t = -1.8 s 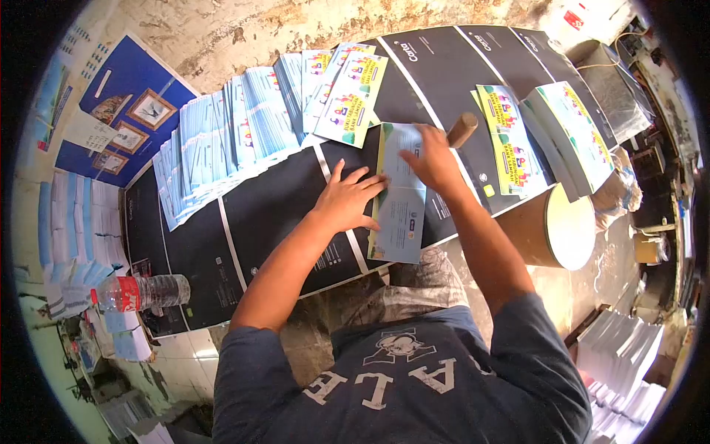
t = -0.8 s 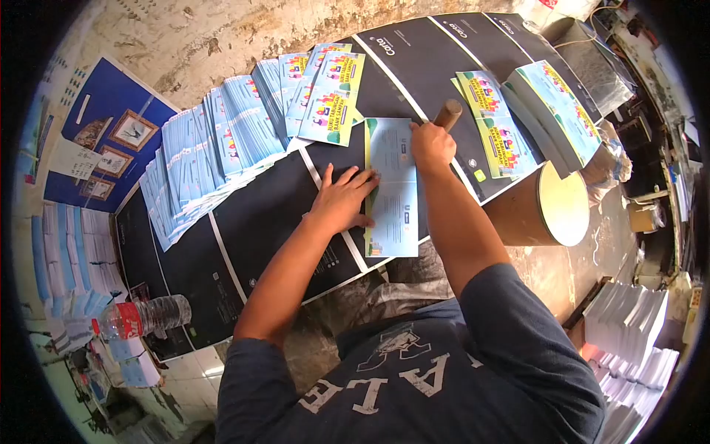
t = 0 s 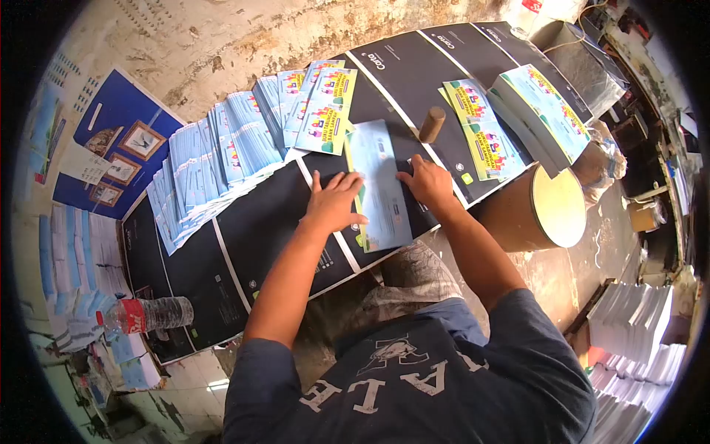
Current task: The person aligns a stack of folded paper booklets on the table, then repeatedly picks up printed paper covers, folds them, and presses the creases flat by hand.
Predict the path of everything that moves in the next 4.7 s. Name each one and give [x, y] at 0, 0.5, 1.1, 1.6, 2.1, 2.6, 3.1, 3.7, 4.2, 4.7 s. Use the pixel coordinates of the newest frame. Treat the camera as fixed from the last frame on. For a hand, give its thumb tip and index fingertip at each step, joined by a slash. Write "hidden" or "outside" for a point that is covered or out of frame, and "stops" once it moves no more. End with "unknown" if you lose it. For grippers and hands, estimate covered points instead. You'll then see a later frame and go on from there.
blue and yellow paper cover: [378, 186] [376, 181] [376, 181] [383, 190] [386, 197] [384, 199] [312, 91] [341, 102] stops
blue and yellow paper cover: [479, 129] [479, 129] [479, 129] [479, 129] [479, 129] [479, 129] [479, 129] [552, 194] [415, 208] [416, 202]
left hand: [363, 227]/[361, 182] [361, 218]/[356, 172] [367, 225]/[358, 172] [374, 237]/[367, 184] [422, 246]/[409, 218] [422, 249]/[408, 216] [291, 148]/[286, 124] [504, 203]/[500, 159] [416, 233]/[379, 191] [394, 235]/[376, 205]
right hand: [398, 176]/[416, 169] [408, 211]/[422, 180] [395, 189]/[409, 157] [419, 262]/[415, 206] [416, 220]/[420, 191] [379, 165]/[401, 134] [494, 189]/[511, 148] [590, 195]/[588, 180] [436, 202]/[436, 172] [430, 217]/[441, 190]

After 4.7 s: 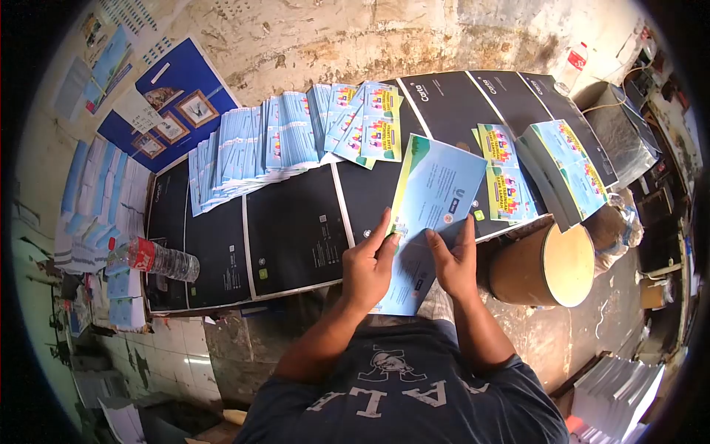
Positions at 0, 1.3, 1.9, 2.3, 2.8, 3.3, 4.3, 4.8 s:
blue and yellow paper cover: [425, 222] [420, 262] [394, 248] [393, 249] [393, 249] [397, 232] [397, 224] [396, 225]
left hand: [395, 239]/[386, 210] [389, 275]/[392, 248] [378, 229]/[374, 214] [379, 227]/[377, 214] [378, 230]/[376, 217] [381, 213]/[376, 205] [369, 234]/[370, 224] [366, 242]/[372, 219]
right hand: [429, 232]/[444, 210] [450, 204]/[454, 204] [393, 185]/[400, 182] [391, 189]/[398, 178] [384, 211]/[392, 184] [380, 204]/[396, 167] [379, 199]/[396, 159] [378, 198]/[397, 160]

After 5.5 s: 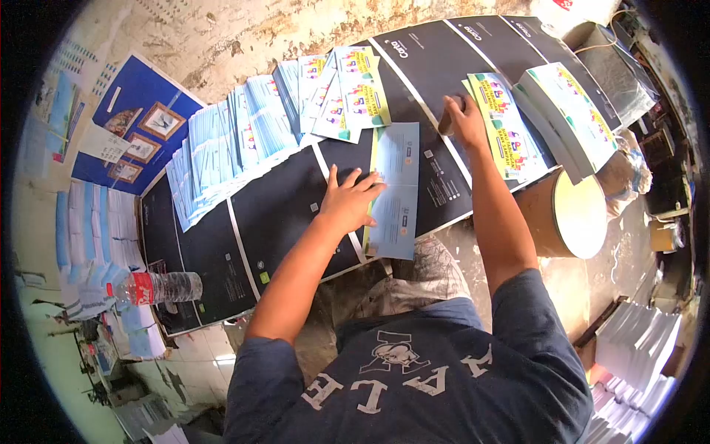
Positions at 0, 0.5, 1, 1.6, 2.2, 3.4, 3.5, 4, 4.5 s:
blue and yellow paper cover: [394, 191] [394, 190] [391, 190] [382, 180] [384, 179] [367, 77] stops
blue and yellow paper cover: [501, 124] [501, 124] [501, 124] [501, 124] [501, 124] [554, 114] [554, 126] [567, 164] [570, 232]
small brown cardboard tube: [449, 115] [424, 170] [417, 88] [426, 92] [426, 92] [463, 121] [464, 121] [463, 92] [453, 107]
left hand: [372, 226]/[383, 186] [370, 224]/[382, 185] [370, 226]/[381, 185] [374, 217]/[372, 175] [395, 216]/[375, 171] [462, 135]/[449, 103] [465, 126]/[458, 97] [478, 106]/[458, 102] [464, 123]/[450, 110]
right hand: [446, 101]/[456, 98] [413, 168]/[412, 177] [410, 80]/[410, 83] [409, 167]/[423, 138] [433, 248]/[433, 181] [598, 179]/[597, 172] [606, 194]/[604, 186] [615, 231]/[613, 220] [617, 235]/[614, 227]

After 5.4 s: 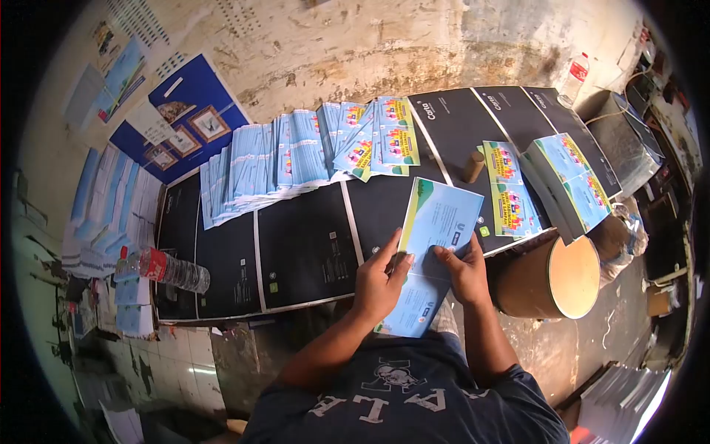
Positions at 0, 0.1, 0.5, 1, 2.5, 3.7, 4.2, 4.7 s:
blue and yellow paper cover: [429, 255] [424, 258] [419, 268] [427, 284] [414, 226] [417, 224] stops
left hand: [410, 260]/[399, 228] [404, 260]/[394, 232] [395, 269]/[393, 245] [401, 284]/[407, 259] [391, 232]/[388, 231] [391, 233]/[390, 226] [392, 236]/[394, 213] [393, 239]/[401, 206]
right hand: [436, 248]/[446, 225] [428, 252]/[439, 227] [464, 230]/[488, 189] [451, 235]/[455, 233] [412, 190]/[420, 177] [402, 217]/[412, 175] [402, 217]/[413, 177] [427, 212]/[434, 187]

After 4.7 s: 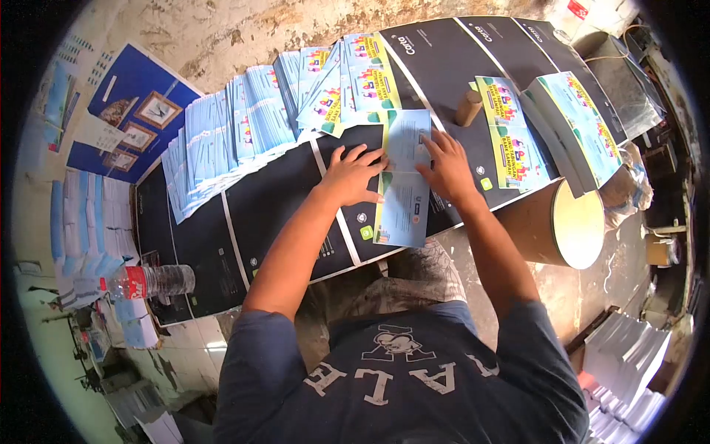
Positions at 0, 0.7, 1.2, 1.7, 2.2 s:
right hand: [417, 167]/[423, 137] [432, 181]/[442, 181] [431, 115]/[440, 119] [422, 185]/[441, 140] [426, 205]/[442, 147]

